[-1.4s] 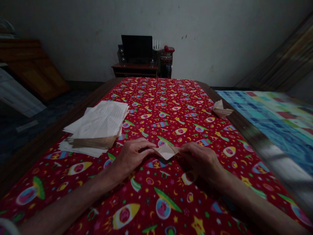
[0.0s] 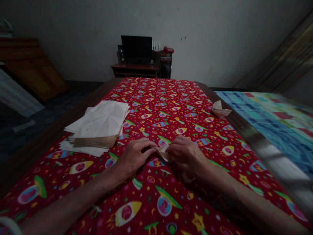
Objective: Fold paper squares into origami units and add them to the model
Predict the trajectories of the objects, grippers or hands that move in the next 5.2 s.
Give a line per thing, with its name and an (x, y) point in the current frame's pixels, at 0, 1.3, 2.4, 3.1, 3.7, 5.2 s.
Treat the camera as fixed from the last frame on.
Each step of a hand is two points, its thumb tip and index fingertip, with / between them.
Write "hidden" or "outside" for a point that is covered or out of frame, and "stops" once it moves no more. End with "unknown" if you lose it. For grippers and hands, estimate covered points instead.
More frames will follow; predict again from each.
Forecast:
folded paper origami unit: (163, 153) (165, 143) (169, 158) (144, 198) (164, 145) (165, 149)
left hand: (157, 149)/(159, 149) (162, 150)/(161, 147) (165, 151)/(161, 152) (158, 149)/(163, 151) (161, 150)/(161, 147) (164, 158)/(159, 153)
right hand: (170, 155)/(169, 157) (173, 149)/(169, 152) (167, 152)/(164, 159) (162, 193)/(160, 192) (169, 159)/(166, 163) (171, 155)/(167, 162)

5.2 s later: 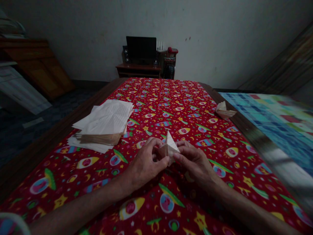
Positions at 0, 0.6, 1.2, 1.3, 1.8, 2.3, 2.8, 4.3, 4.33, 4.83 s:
folded paper origami unit: (169, 148) (172, 154) (170, 155) (169, 155) (170, 154) (172, 157) (172, 159) (227, 105) stops
left hand: (168, 157)/(163, 152) (165, 153)/(165, 147) (164, 153)/(162, 151) (162, 152)/(160, 151) (164, 152)/(167, 151) (168, 155)/(170, 167) (170, 159)/(172, 167) (162, 151)/(169, 155) stops
right hand: (174, 154)/(171, 161) (171, 161)/(166, 164) (172, 155)/(169, 156) (173, 154)/(169, 157) (174, 154)/(169, 153) (176, 154)/(170, 152) (178, 159)/(170, 155) (234, 103)/(232, 104) (234, 103)/(232, 104) unknown

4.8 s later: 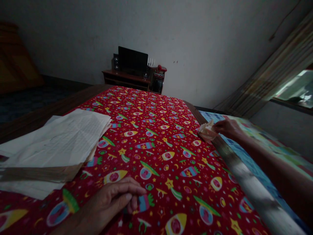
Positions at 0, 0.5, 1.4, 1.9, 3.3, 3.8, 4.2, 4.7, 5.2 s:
left hand: (137, 194)/(146, 197) (136, 194)/(145, 197) (143, 185)/(157, 192) (200, 133)/(204, 130) (202, 134)/(202, 137) (202, 134)/(204, 136) (203, 134)/(207, 136) (201, 132)/(205, 134) (197, 133)/(202, 135)

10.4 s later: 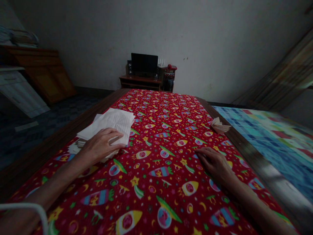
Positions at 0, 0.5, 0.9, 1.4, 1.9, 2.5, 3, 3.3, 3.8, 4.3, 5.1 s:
creased printed paper sheet: (116, 125) (116, 125) (118, 124) (121, 122) (160, 146) (160, 146) (160, 146) (160, 146) (160, 146) (162, 145) (133, 134)
creased printed paper sheet: hidden hidden hidden hidden hidden hidden hidden hidden (172, 174) (172, 173) (157, 152)
right hand: (199, 154)/(194, 153) (200, 154)/(194, 152) (200, 155)/(194, 152) (199, 154)/(194, 153) (181, 169)/(175, 164) (178, 169)/(176, 171) (179, 171)/(176, 171) (180, 176)/(176, 176) (179, 174)/(174, 170) (181, 169)/(177, 171) (176, 175)/(169, 171)

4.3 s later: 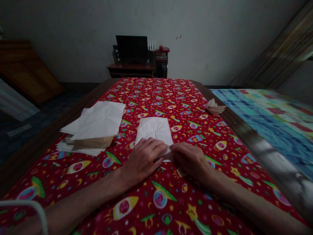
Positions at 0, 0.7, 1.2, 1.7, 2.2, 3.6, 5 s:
creased printed paper sheet: (154, 133) (123, 124) (103, 119) (100, 118) stops
creased printed paper sheet: (167, 158) (151, 140) (151, 140) (153, 139) (166, 147) (167, 139) (167, 138)
right hand: (176, 153)/(172, 156) (170, 160)/(163, 157) (168, 164)/(164, 156) (173, 158)/(167, 156) (186, 160)/(177, 155) (181, 143)/(187, 150) (181, 141)/(186, 147)

